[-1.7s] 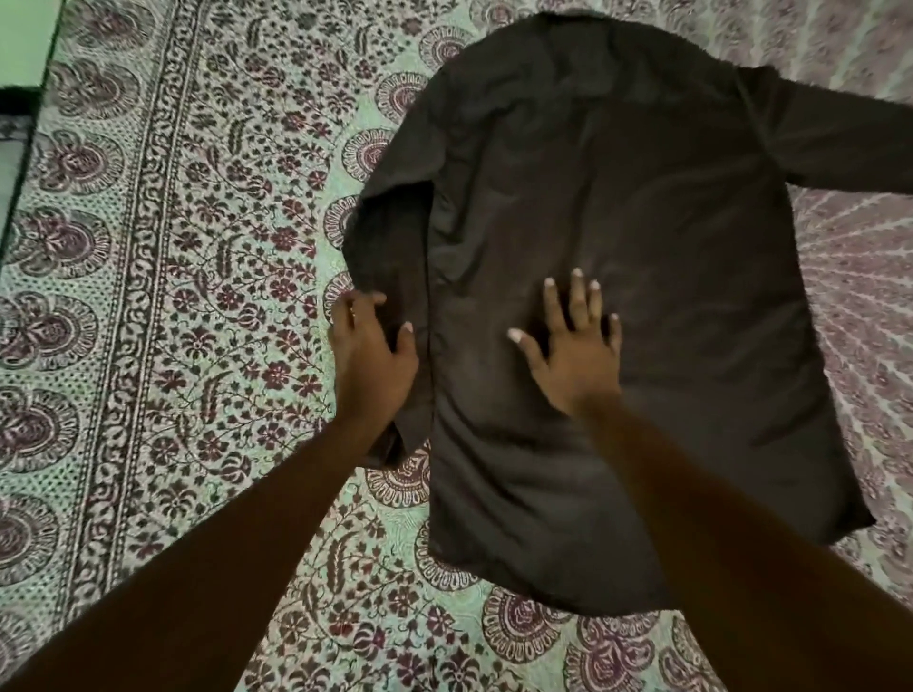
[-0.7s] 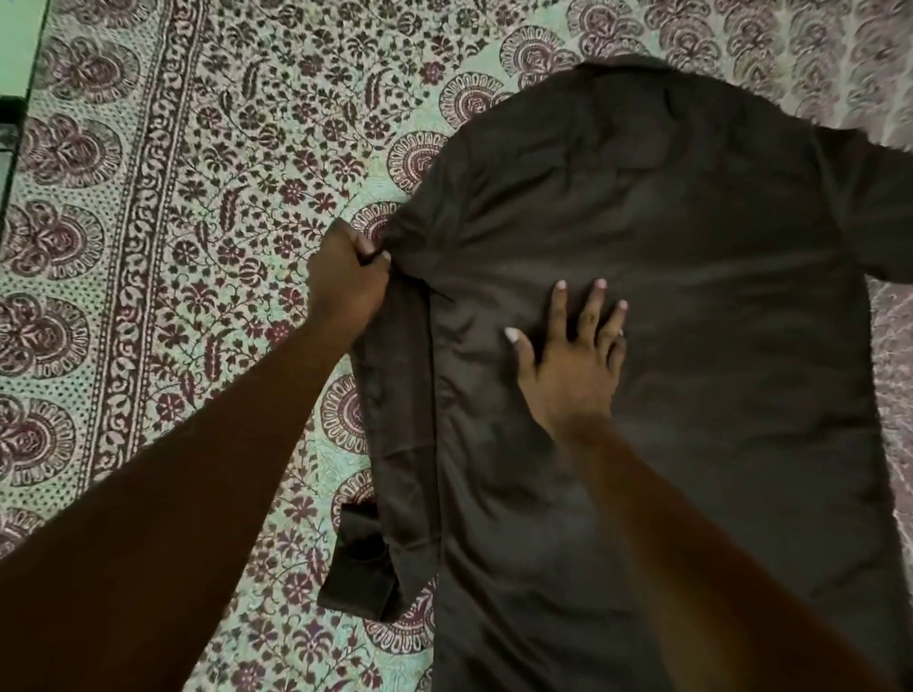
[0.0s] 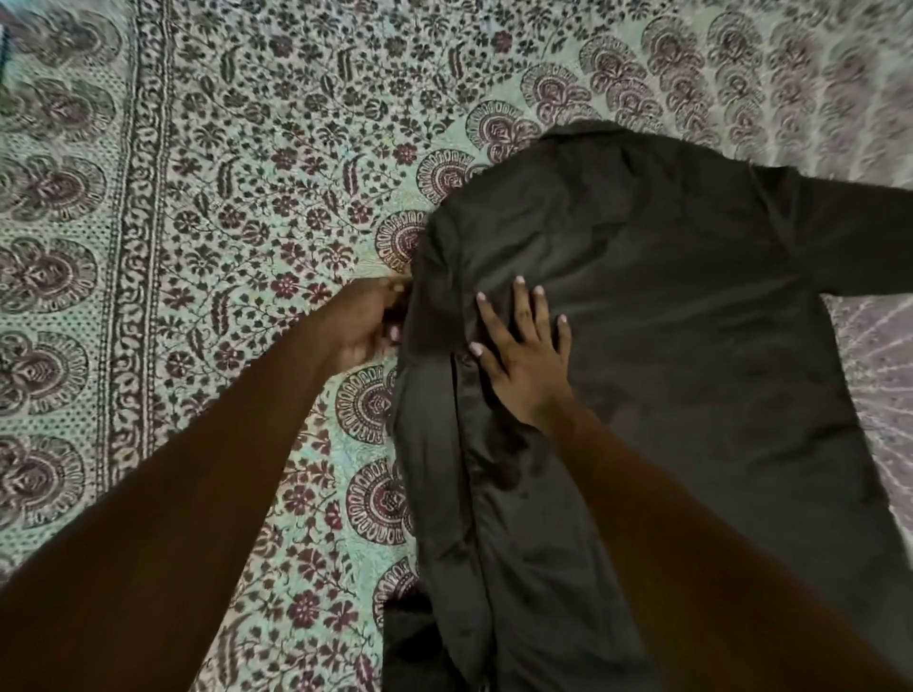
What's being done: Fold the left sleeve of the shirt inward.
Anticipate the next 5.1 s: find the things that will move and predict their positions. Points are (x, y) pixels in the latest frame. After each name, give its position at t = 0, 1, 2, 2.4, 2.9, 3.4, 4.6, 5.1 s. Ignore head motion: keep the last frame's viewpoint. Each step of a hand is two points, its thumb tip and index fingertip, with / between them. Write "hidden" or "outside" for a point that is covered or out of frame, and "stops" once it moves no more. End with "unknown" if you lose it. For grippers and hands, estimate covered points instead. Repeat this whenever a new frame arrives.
dark brown long-sleeved shirt: (656, 421) (657, 414) (654, 429) (651, 446) (646, 452) (633, 442) (584, 411) (650, 413)
left hand: (403, 296)/(427, 287) (381, 277)/(368, 289) (296, 338)/(322, 329) (266, 465)/(291, 444) (126, 498)/(129, 504) (116, 449)/(134, 455) (59, 482)/(49, 433) (149, 458)/(138, 397)
right hand: (478, 344)/(486, 297) (468, 352)/(509, 295) (366, 455)/(363, 472) (341, 408)/(323, 404) (268, 396)/(267, 392) (232, 406)/(250, 388) (142, 451)/(159, 399) (204, 426)/(202, 369)

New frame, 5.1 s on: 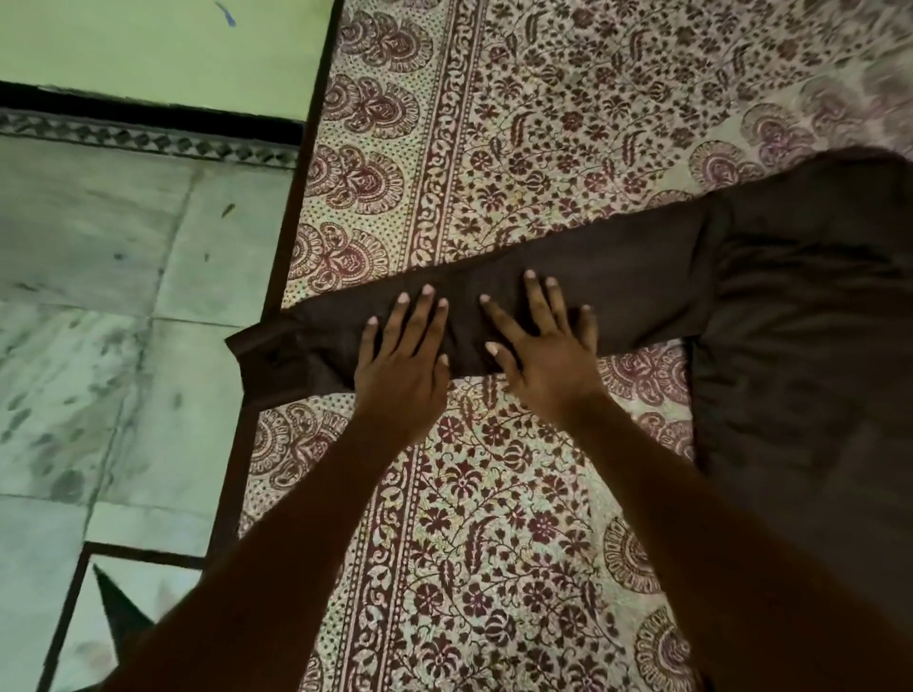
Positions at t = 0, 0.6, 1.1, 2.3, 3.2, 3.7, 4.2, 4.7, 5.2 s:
dark brown long-sleeved shirt: (827, 421) (827, 421) (827, 421) (887, 472) outside (907, 489) stops
left hand: (440, 357)/(436, 303) (513, 299)/(487, 252) (609, 294)/(601, 244) (733, 609)/(720, 591) outside outside/(807, 679) outside/(826, 664) outside/(847, 653) outside/(777, 663)
right hand: (493, 341)/(495, 291) (635, 329)/(675, 293) (670, 373)/(714, 334) outside/(755, 658) outside outside outside outside outside/(839, 651)

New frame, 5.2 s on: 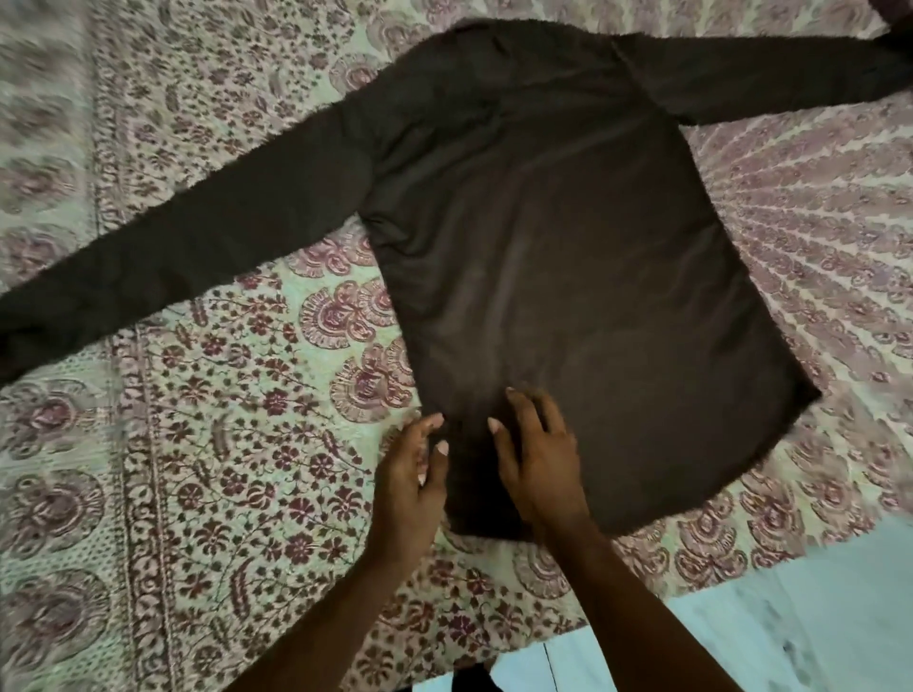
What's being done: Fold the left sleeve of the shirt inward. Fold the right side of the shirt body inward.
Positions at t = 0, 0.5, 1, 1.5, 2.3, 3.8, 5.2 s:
dark brown long-sleeved shirt: (564, 257) (564, 257) (464, 250) (531, 246) (558, 270) (499, 327) (584, 265)
left hand: (439, 446)/(443, 416) (109, 336)/(86, 323) outside (34, 185)/(29, 170) (430, 143)/(358, 98) (598, 150)/(599, 125) (554, 403)/(537, 383)
right hand: (499, 420)/(510, 394) (204, 296)/(201, 283) (104, 306)/(102, 273) (105, 213)/(94, 185) outside (731, 40)/(750, 55) (514, 336)/(526, 333)

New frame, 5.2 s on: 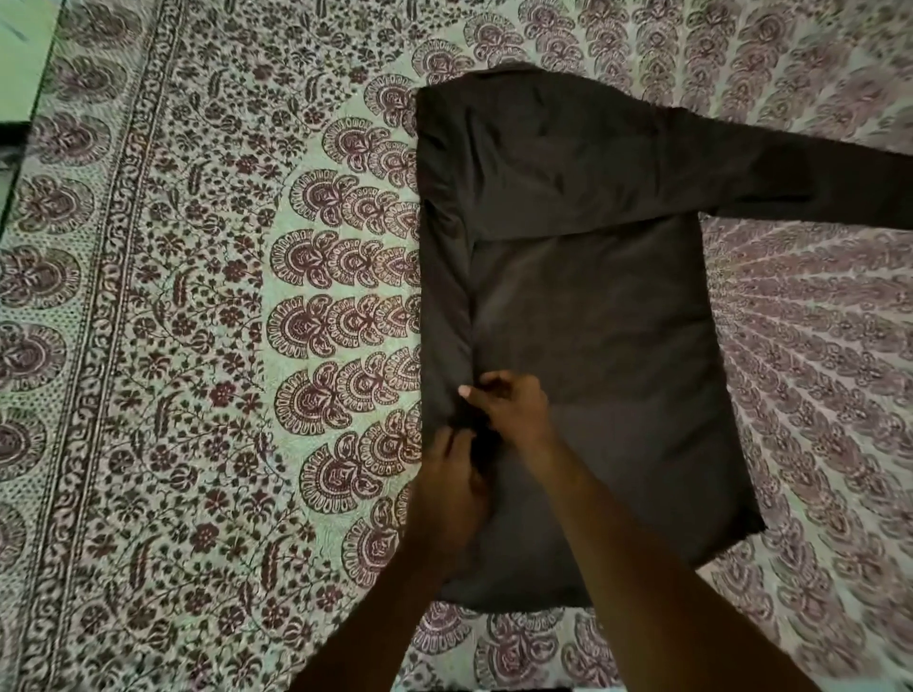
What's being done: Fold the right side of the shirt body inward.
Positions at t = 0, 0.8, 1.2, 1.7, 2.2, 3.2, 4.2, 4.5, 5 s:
dark brown long-sleeved shirt: (578, 321) (577, 319) (574, 318) (566, 309) (567, 306) (566, 295) (552, 273) (554, 277) (557, 287)
left hand: (471, 469)/(470, 440) (436, 499)/(436, 465) (450, 509)/(439, 447) (442, 459)/(440, 419) (449, 441)/(450, 349) (461, 254)/(453, 208) (470, 178)/(443, 137) (471, 187)/(447, 138) (486, 199)/(477, 129)
right hand: (457, 389)/(472, 388) (477, 504)/(497, 493) (486, 469)/(501, 449) (462, 383)/(443, 352) (470, 278)/(470, 264) (524, 152)/(525, 133) (547, 97)/(558, 94) (534, 150)/(558, 134) (637, 184)/(631, 148)

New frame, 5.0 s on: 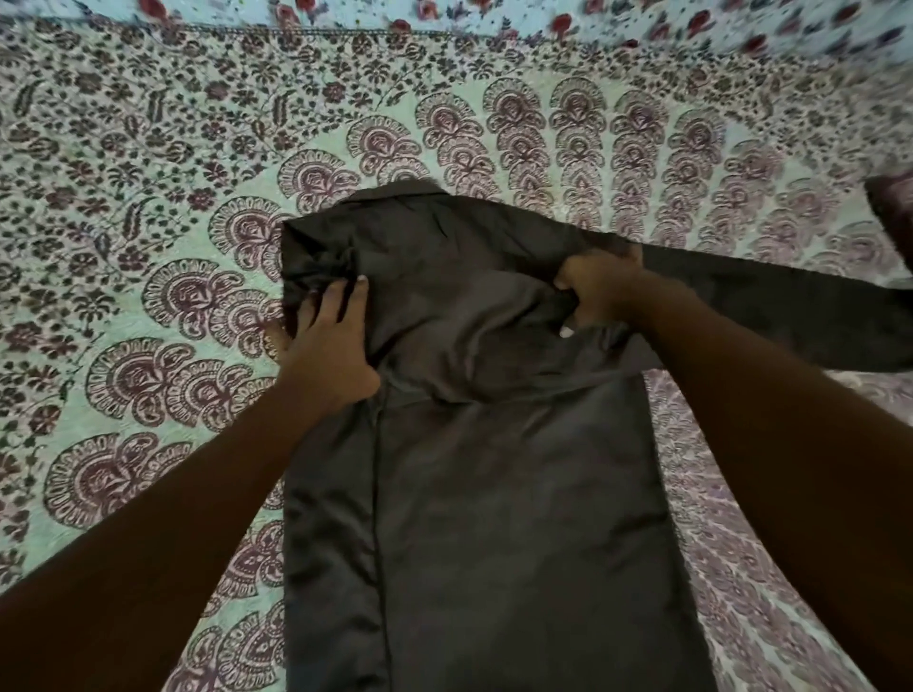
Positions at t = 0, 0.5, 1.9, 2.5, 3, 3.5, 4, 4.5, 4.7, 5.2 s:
dark brown long-sleeved shirt: (478, 471) (480, 478) (496, 527) (495, 540) (490, 540) (499, 548) (495, 540) (490, 538) (486, 522) (486, 486)
left hand: (375, 370)/(358, 278) (422, 362)/(417, 316) (433, 565)/(433, 534) (418, 669)/(416, 640) outside outside outside (335, 688)/(312, 604) (346, 542)/(315, 481) (315, 308)/(308, 279)
right hand: (568, 341)/(558, 288) (630, 366)/(636, 321) (492, 652)/(494, 634) outside outside outside outside outside (431, 559)/(458, 540) (377, 368)/(398, 348)

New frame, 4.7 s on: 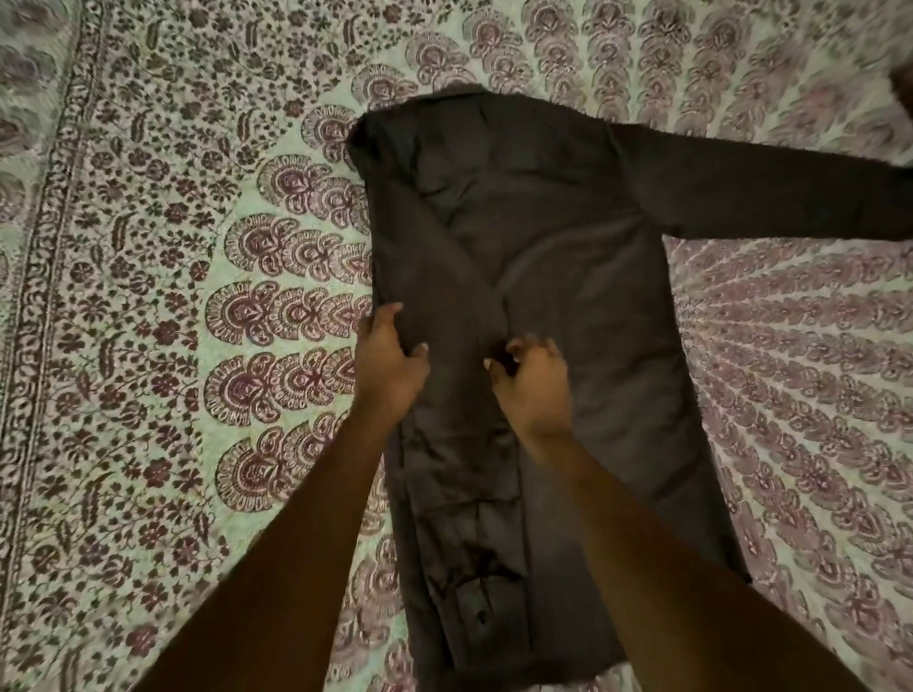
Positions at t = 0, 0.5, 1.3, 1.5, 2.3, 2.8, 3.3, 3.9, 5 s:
dark brown long-sleeved shirt: (528, 350) (526, 316) (524, 312) (531, 334) stops
left hand: (424, 348)/(399, 307) (393, 179)/(386, 158) (397, 175)/(393, 156) (427, 244)/(422, 223) (436, 421)/(433, 334) (437, 547)/(441, 428) (441, 556)/(444, 437) (439, 527)/(428, 402) (714, 254)/(713, 214)
right hand: (487, 361)/(507, 354) (441, 227)/(456, 216) (471, 242)/(477, 225) (445, 306)/(458, 277) (447, 493)/(462, 429) (465, 566)/(485, 502) (482, 607)/(498, 539) (494, 458)/(488, 409) (776, 243)/(775, 235)

